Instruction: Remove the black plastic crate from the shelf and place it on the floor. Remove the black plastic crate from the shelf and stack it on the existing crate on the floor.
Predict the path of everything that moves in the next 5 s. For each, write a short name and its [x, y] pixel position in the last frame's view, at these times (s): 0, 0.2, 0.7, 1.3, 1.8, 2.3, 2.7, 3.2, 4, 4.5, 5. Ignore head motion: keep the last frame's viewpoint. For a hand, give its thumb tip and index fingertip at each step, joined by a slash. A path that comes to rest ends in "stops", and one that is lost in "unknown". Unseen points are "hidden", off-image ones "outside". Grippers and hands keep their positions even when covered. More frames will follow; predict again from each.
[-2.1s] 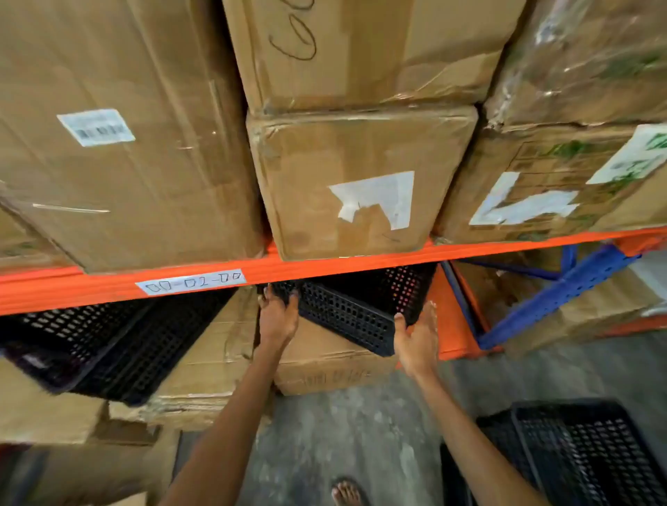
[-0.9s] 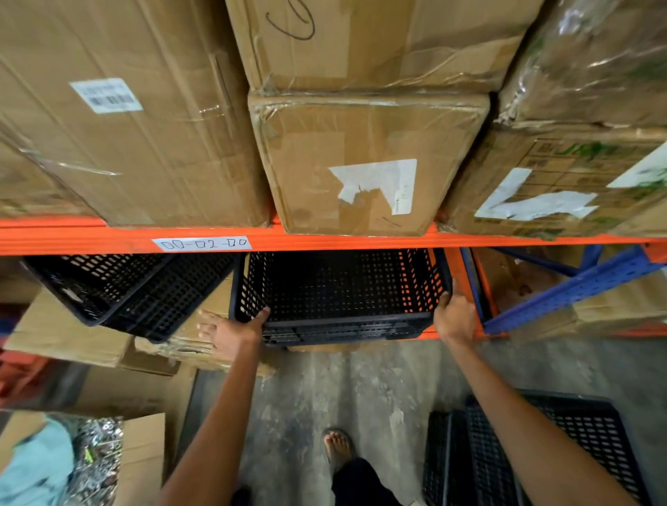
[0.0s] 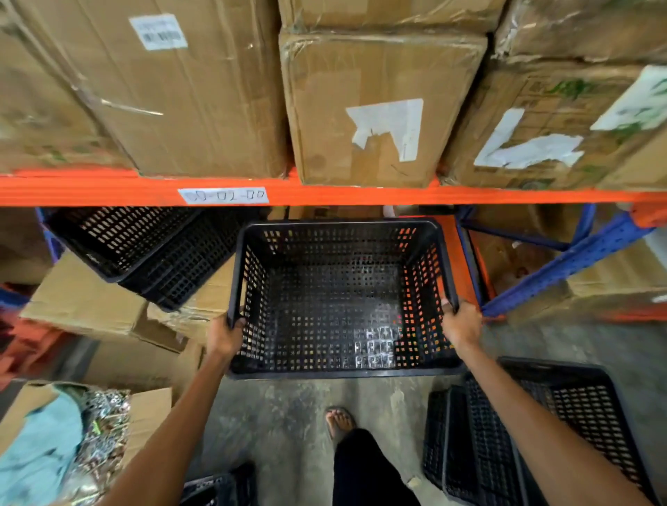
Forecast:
black perforated plastic crate: [344, 299] [337, 366] [348, 487] [337, 411] [338, 413] [332, 399] stops
black perforated plastic crate: [151, 248] [151, 248] [151, 248] [151, 248] [151, 248] [151, 248] [151, 248] [151, 248] [150, 237] [152, 249] [144, 261]
left hand: [242, 320]/[241, 322] [220, 404]/[215, 405] outside [275, 427]/[269, 425] [273, 434]/[262, 433] [285, 487]/[272, 471] outside [118, 424]/[103, 411] [116, 271]/[103, 272] [74, 296]/[69, 290] [58, 309]/[52, 304]
right hand: [446, 302]/[448, 307] [451, 381]/[454, 379] [455, 505]/[457, 505] [399, 422]/[404, 422] [398, 426]/[405, 426] [392, 466]/[406, 447] outside/[347, 474] [241, 378]/[250, 338] [194, 209]/[209, 217] [178, 254]/[193, 261] [224, 249]/[270, 247]

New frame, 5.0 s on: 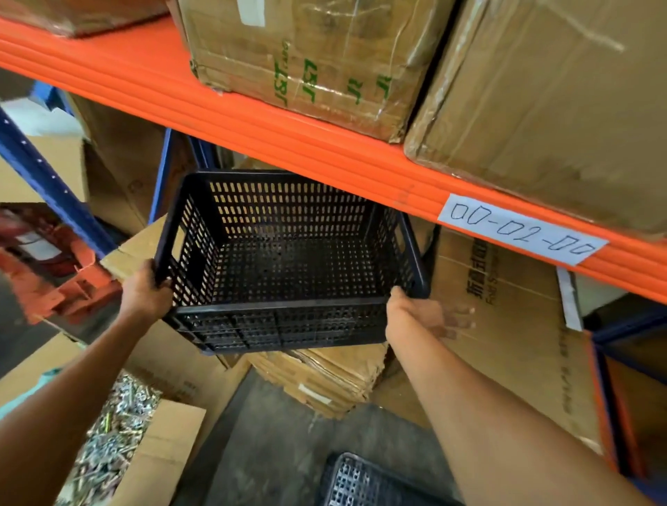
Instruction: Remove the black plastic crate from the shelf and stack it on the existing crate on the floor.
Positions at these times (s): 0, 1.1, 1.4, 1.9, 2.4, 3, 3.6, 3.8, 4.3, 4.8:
black perforated plastic crate: [292, 263] [306, 323] [382, 466] outside outside outside outside outside outside outside
left hand: [165, 283]/[159, 272] [130, 331]/[134, 317] [181, 483]/[179, 460] outside outside outside outside outside outside outside
right hand: [393, 286]/[456, 308] [464, 347]/[463, 323] outside outside outside outside outside outside outside outside

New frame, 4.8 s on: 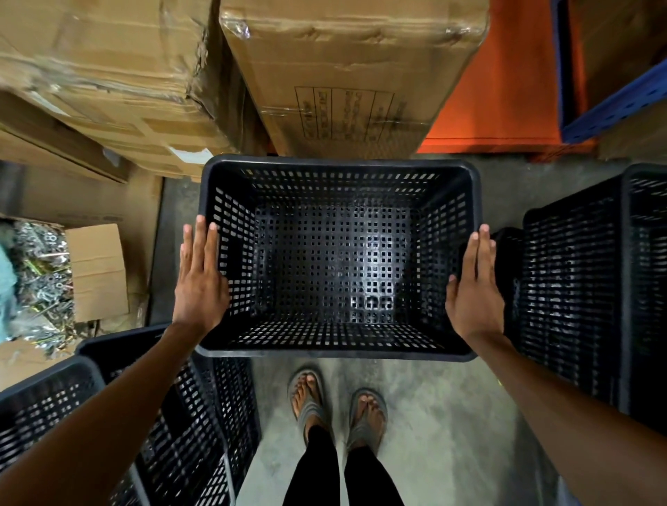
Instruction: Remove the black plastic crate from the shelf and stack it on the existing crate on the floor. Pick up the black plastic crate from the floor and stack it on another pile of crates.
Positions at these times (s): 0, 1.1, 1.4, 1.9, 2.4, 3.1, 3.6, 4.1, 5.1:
black perforated plastic crate: [339, 259] [329, 247] stops
black perforated plastic crate: [599, 292] [599, 292] [599, 292] [599, 292] [579, 306] outside [569, 244] [366, 282] [356, 261]
left hand: [216, 279]/[208, 227] outside outside outside outside outside [510, 112]/[403, 161] [35, 256]/[24, 272] [98, 184]/[92, 214]
right hand: [455, 276]/[477, 237] outside outside outside outside outside outside outside [625, 204]/[652, 192]

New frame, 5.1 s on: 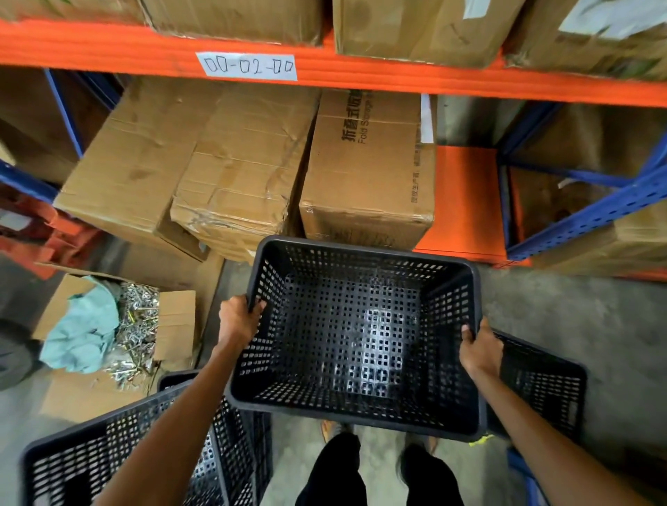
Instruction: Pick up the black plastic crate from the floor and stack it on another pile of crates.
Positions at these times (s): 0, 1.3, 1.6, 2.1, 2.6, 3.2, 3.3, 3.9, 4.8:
left hand: [263, 302]/[253, 311] [254, 295]/[244, 304] [255, 298]/[243, 306] [258, 295]/[241, 307] [247, 334]/[235, 319] [244, 322]/[236, 306] [244, 322]/[237, 306] [244, 331]/[237, 314] [251, 332]/[236, 296]
right hand: [469, 327]/[485, 321] [464, 339]/[481, 331] [468, 333]/[481, 325] [463, 333]/[479, 322] [462, 368]/[483, 342] [467, 361]/[486, 334] [467, 361]/[486, 335] [465, 366]/[484, 339] [458, 382]/[473, 342]

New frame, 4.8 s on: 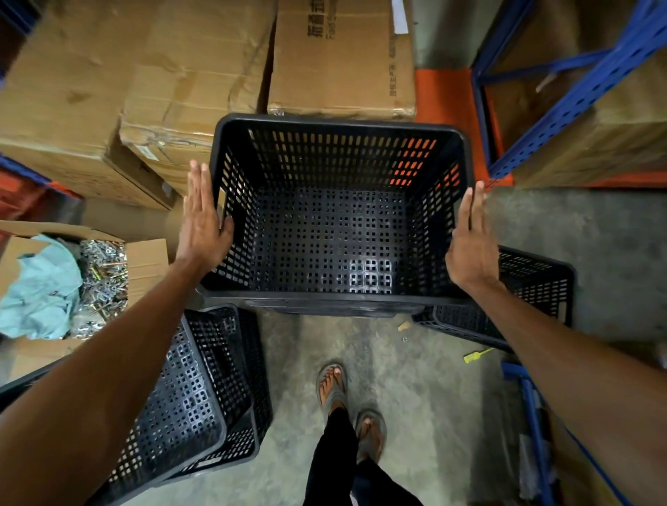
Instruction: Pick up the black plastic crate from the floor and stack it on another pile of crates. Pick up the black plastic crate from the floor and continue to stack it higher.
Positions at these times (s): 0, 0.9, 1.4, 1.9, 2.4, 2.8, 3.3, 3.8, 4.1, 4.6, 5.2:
black perforated plastic crate: [339, 214] [341, 231] [340, 228] [343, 306] stops
black perforated plastic crate: [505, 300] [505, 300] [505, 300] [505, 300] [507, 286] [484, 294] [573, 256] outside outside [585, 93] [364, 149]
left hand: [226, 215]/[201, 166] [220, 244]/[206, 185] [226, 233]/[204, 186] [603, 251]/[598, 227] [471, 295]/[453, 277] [442, 281]/[429, 282] [504, 226]/[487, 222] outside outside outside [91, 114]/[29, 8]
right hand: [459, 245]/[473, 191] [466, 254]/[474, 194] [459, 238]/[470, 194] [601, 304]/[612, 279] [579, 312]/[594, 305] [560, 305]/[558, 315] outside outside unknown

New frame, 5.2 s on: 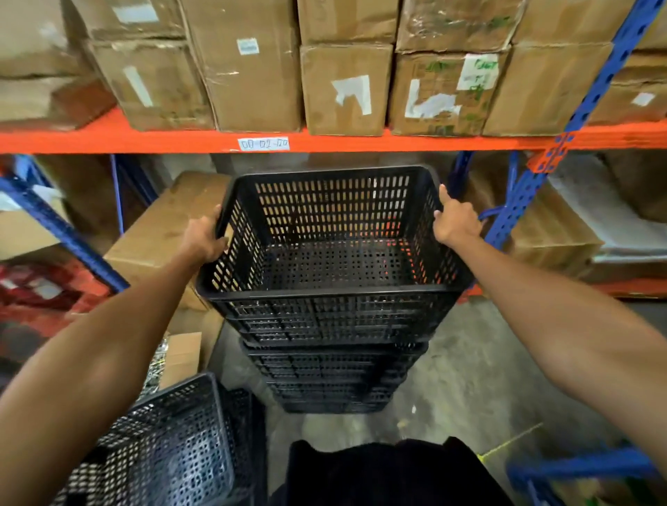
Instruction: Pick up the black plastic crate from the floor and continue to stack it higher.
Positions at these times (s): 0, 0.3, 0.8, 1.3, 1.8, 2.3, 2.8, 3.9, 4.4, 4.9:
left hand: [227, 240]/[216, 208] [228, 243]/[224, 216] [228, 247]/[221, 214] [229, 244]/[222, 214] [240, 250]/[228, 210] [235, 250]/[235, 204] [232, 251]/[235, 206] [234, 253]/[232, 212] [251, 240]/[243, 215] [40, 400]/[38, 378]
right hand: [437, 212]/[442, 186] [432, 218]/[439, 193] [431, 230]/[439, 206] [431, 227]/[438, 203] [414, 237]/[439, 205] [432, 241]/[428, 196] [432, 236]/[425, 199] [430, 247]/[434, 207] [370, 220]/[383, 197] [167, 329]/[172, 293]

